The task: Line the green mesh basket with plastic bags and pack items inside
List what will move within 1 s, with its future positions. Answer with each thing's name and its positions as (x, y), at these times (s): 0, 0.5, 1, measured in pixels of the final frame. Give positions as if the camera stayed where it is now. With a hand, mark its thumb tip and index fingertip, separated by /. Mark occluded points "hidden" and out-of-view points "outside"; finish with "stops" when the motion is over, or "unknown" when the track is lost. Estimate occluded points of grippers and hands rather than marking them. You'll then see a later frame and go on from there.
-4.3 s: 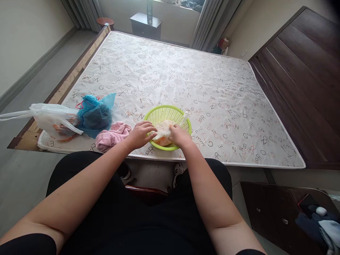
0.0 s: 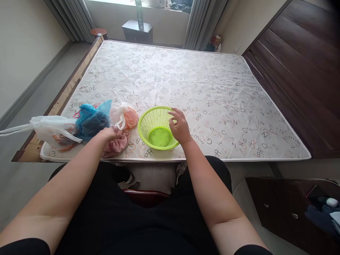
pink cloth: (118, 144) (127, 153) (166, 127)

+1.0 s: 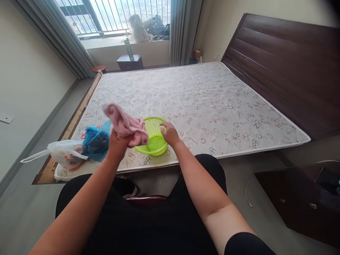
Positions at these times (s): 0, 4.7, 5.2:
green mesh basket: (153, 137) (169, 157) (169, 156)
pink cloth: (126, 126) (156, 157) (157, 152)
left hand: (136, 132)/(130, 123) (151, 152)/(155, 144) (150, 153)/(156, 144)
right hand: (162, 128)/(159, 125) (155, 149)/(157, 146) (164, 161)/(156, 155)

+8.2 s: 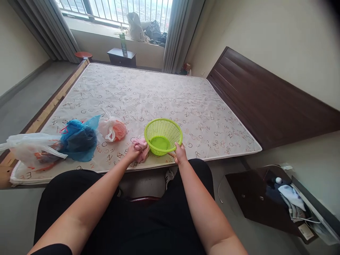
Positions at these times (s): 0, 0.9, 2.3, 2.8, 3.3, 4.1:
white plastic bag with orange print and red contents: (112, 130) (113, 131) (121, 170) (112, 159) (123, 164) (109, 154)
pink cloth: (130, 148) (138, 146) stops
right hand: (176, 142)/(177, 140) (138, 167)/(138, 165) (135, 158)/(133, 156) (132, 161)/(131, 154) (128, 161)/(127, 160) (139, 149)/(141, 142)

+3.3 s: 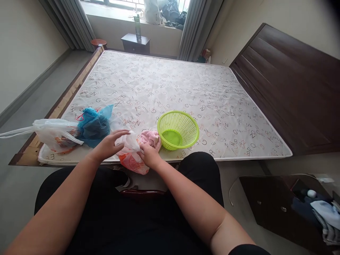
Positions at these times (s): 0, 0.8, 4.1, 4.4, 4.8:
white plastic bag with orange print and red contents: (133, 155) (118, 144) (69, 150) (99, 131) (127, 125)
left hand: (125, 144)/(131, 133) (96, 124)/(99, 126) (95, 122)/(100, 125) unknown
right hand: (138, 153)/(138, 152) (151, 142)/(152, 134) (161, 126)/(158, 124) (139, 140)/(141, 129) (137, 137)/(138, 128)

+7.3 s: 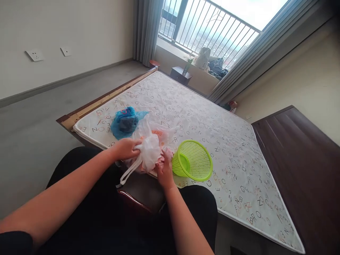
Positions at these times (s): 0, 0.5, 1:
white plastic bag with orange print and dark contents: (146, 154) (141, 157) (145, 166)
right hand: (155, 163)/(160, 152) (169, 160)/(166, 158) (158, 161)/(161, 155)

